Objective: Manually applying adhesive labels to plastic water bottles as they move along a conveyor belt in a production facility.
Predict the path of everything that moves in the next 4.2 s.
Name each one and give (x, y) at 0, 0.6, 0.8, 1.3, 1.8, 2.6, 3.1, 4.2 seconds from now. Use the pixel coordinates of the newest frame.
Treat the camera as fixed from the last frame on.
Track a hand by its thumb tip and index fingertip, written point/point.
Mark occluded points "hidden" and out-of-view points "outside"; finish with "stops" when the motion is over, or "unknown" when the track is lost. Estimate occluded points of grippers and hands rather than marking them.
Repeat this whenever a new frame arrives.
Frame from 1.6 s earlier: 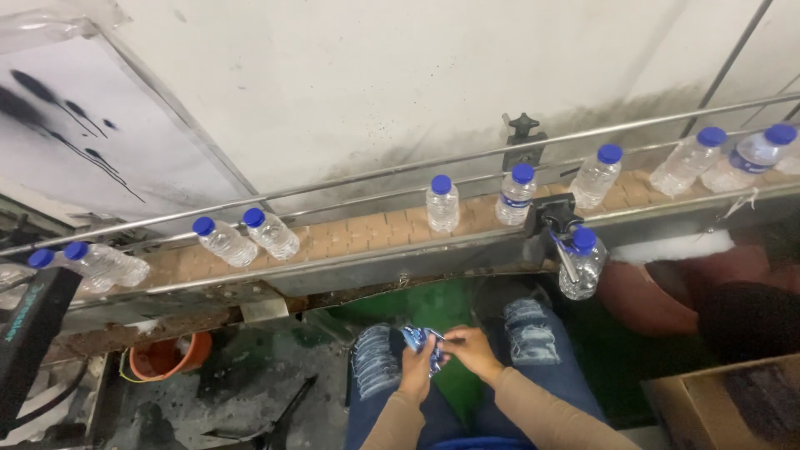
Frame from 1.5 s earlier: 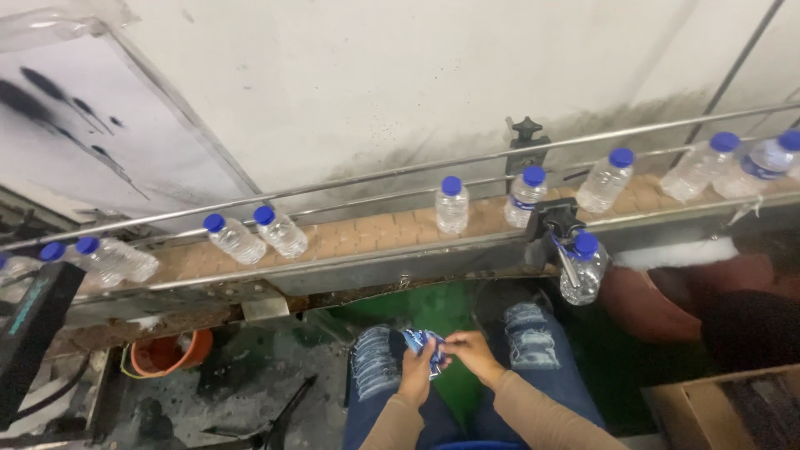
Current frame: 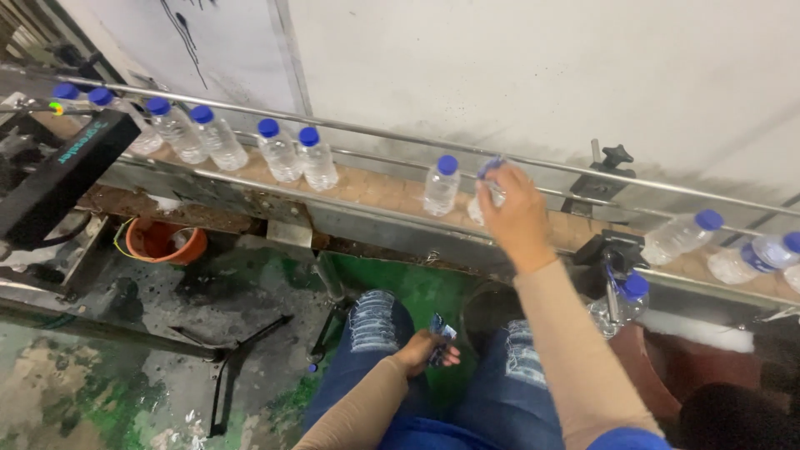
blue bottle label: (492, 169) (486, 176) (507, 197) (582, 216) (698, 245) (698, 245) (698, 245) hidden
blue bottle label: hidden hidden hidden hidden hidden (477, 170) (517, 213) hidden
left hand: (448, 338)/(455, 346) (455, 340)/(457, 346) (453, 340)/(457, 346) (453, 338)/(454, 341) (442, 319)/(448, 322) (448, 333)/(457, 335) (449, 330)/(453, 337) (443, 337)/(456, 334)
right hand: (479, 185)/(481, 178) (506, 178)/(497, 153) (528, 201)/(518, 183) (525, 203)/(547, 173) (437, 322)/(440, 322) (467, 177)/(475, 167) (512, 231)/(509, 173) (529, 195)/(543, 165)

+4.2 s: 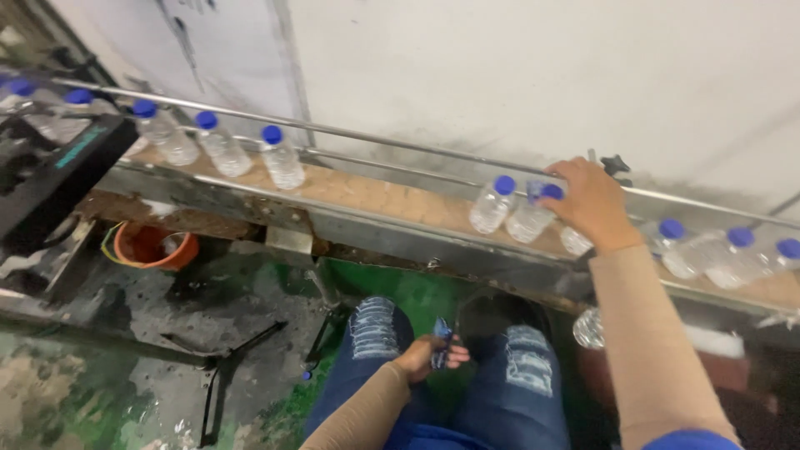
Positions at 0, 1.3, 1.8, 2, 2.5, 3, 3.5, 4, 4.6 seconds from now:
bundle of blue labels: (441, 342) (433, 337) (435, 345) (438, 346) (440, 346) (445, 346) (429, 328) (435, 335) (444, 341)
blue bottle label: (539, 193) (749, 240) (749, 240) (749, 240) hidden hidden hidden hidden hidden
blue bottle label: hidden (446, 337) (467, 324) (467, 325) (484, 189) (521, 218) (578, 230) stops
blue bottle label: hidden hidden hidden hidden hidden hidden hidden (601, 213) (621, 196)
left hand: (446, 343)/(459, 340) (444, 329)/(452, 338) (441, 342)/(449, 343) (450, 344)/(453, 346) (450, 346)/(452, 351) (456, 344)/(458, 345) (442, 321)/(442, 325) (437, 325)/(451, 328) (455, 338)/(454, 337)
right hand: (535, 203)/(548, 173) (459, 334)/(459, 337) (477, 317)/(473, 319) (474, 320)/(473, 323) (479, 203)/(482, 207) (531, 223)/(536, 218) (443, 330)/(456, 312) (469, 228)/(466, 237) (524, 215)/(499, 193)

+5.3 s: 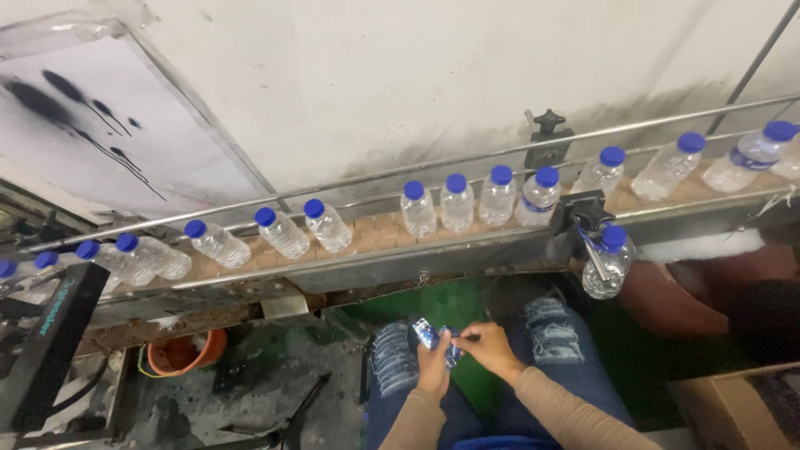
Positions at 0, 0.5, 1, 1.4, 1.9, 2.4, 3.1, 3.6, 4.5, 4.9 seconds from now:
bundle of blue labels: (434, 340) (452, 346) (457, 345) (446, 343) (440, 339) (445, 349) (461, 349) (447, 343) (460, 348) (448, 342)
blue bottle label: (452, 346) (483, 189) (516, 205) (642, 181) (642, 181) (642, 181) (642, 181) hidden hidden hidden
blue bottle label: hidden hidden hidden hidden (453, 347) (470, 281) (521, 204) (705, 182) stops
blue bottle label: hidden hidden hidden hidden hidden hidden hidden hidden (494, 184) (536, 205)
left hand: (448, 330)/(447, 330) (456, 341)/(468, 336) (468, 340)/(470, 342) (453, 331)/(459, 338) (447, 328)/(457, 337) (434, 328)/(458, 337) (470, 346)/(471, 346) (456, 334)/(463, 337) (465, 344)/(472, 335) (455, 336)/(460, 339)
right hand: (451, 340)/(457, 348) (471, 193)/(472, 186) (520, 204)/(520, 199) (454, 311)/(457, 283) (448, 345)/(453, 333) (474, 271)/(475, 271) (526, 210)/(517, 190) (451, 341)/(456, 315) (501, 191)/(504, 167) (532, 219)/(525, 174)

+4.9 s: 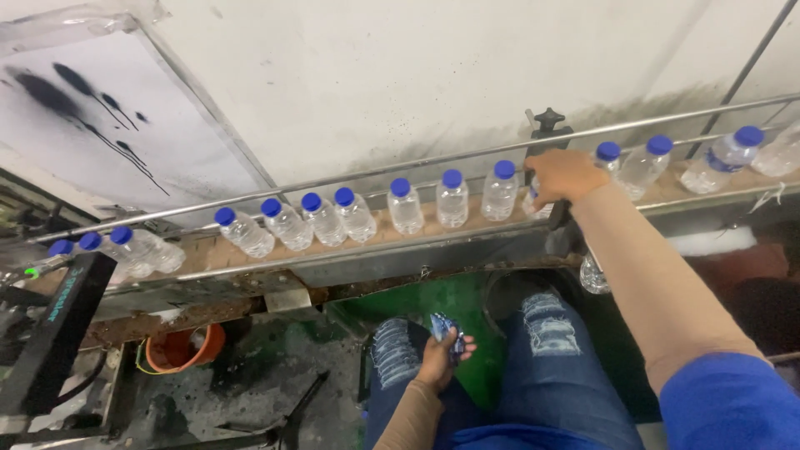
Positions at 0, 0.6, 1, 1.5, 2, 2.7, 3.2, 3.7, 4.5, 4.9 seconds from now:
blue bottle label: (538, 191) (618, 176) (618, 176) (618, 176) (618, 176) hidden hidden hidden hidden hidden
blue bottle label: hidden (443, 335) (508, 170) (544, 185) (695, 152) (695, 152) (695, 152) hidden hidden hidden
blue bottle label: hidden hidden hidden hidden hidden (504, 168) (546, 188) (722, 151) stops
blue bottle label: hidden hidden hidden hidden hidden hidden hidden hidden (510, 176) (554, 171)
right hand: (531, 211)/(525, 168) (448, 326)/(451, 330) (521, 179)/(520, 179) (548, 186)/(561, 186) (450, 333)/(455, 305) (510, 184)/(513, 190) (545, 185)/(552, 181) (444, 331)/(450, 304) (513, 186)/(498, 155) (538, 195)/(525, 151)

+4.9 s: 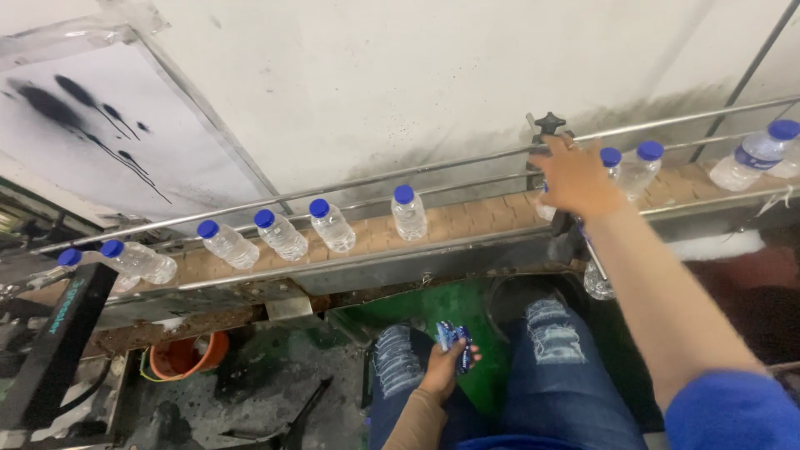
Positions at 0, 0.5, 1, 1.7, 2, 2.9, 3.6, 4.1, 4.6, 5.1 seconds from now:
bundle of blue labels: (455, 344) (432, 339) (450, 346) (453, 345) (441, 340) (462, 347) (438, 339) (450, 348) (460, 348) (440, 343)
blue bottle label: (555, 182) (640, 174) (640, 174) (640, 174) (640, 174) hidden hidden hidden hidden hidden
blue bottle label: hidden (451, 344) (421, 186) (501, 198) (501, 198) (501, 198) (501, 198) (501, 198) hidden hidden
blue bottle label: hidden hidden hidden hidden hidden (507, 188) (700, 163) stops
blue bottle label: hidden hidden hidden hidden hidden hidden hidden (516, 178) (547, 196) (633, 175)
left hand: (465, 338)/(466, 338) (444, 332)/(444, 331) (455, 346)/(462, 333) (460, 337)/(464, 342) (451, 330)/(453, 334) (472, 346)/(473, 350) (454, 333)/(452, 330) (449, 340)/(464, 337) (467, 343)/(474, 346) (454, 333)/(456, 332)
right hand: (541, 201)/(527, 157) (452, 344)/(450, 341) (428, 204)/(431, 202) (480, 208)/(472, 165) (449, 325)/(449, 301) (516, 198)/(503, 188) (455, 345)/(463, 332) (496, 197)/(499, 204) (530, 207)/(541, 196) (449, 336)/(449, 296)

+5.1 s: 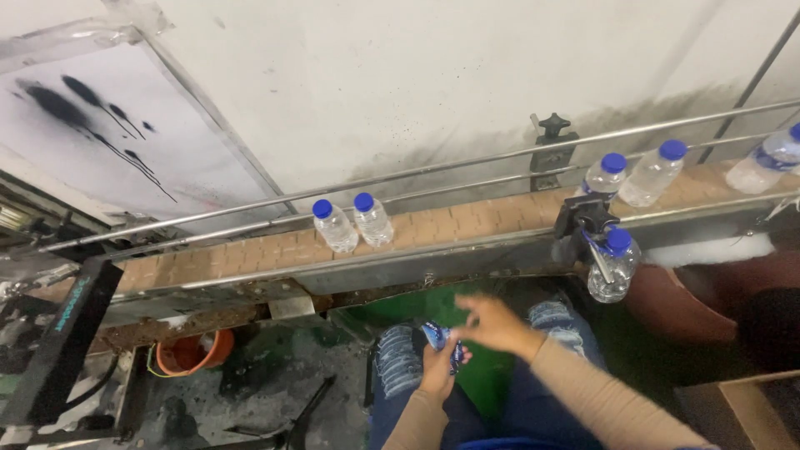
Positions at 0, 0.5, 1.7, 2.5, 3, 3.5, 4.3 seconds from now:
bundle of blue labels: (442, 344) (432, 339) (450, 346) (446, 346) (454, 356) (457, 349) (456, 350)
blue bottle label: hidden (447, 348) (505, 212) (656, 189) (656, 189) (656, 189) hidden
blue bottle label: hidden hidden hidden (459, 354) (482, 325) (470, 358) (472, 358)
left hand: (457, 334)/(459, 333) (442, 329)/(447, 329) (452, 342)/(463, 335) (460, 339)/(465, 346) (453, 339)/(469, 349) (471, 348)/(474, 348) (466, 346)/(470, 351)
right hand: (450, 338)/(451, 298) (441, 340)/(447, 339) (498, 229)/(482, 181) (454, 355)/(456, 352) (487, 315)/(480, 316) (474, 352)/(465, 359) (478, 359)/(466, 360)

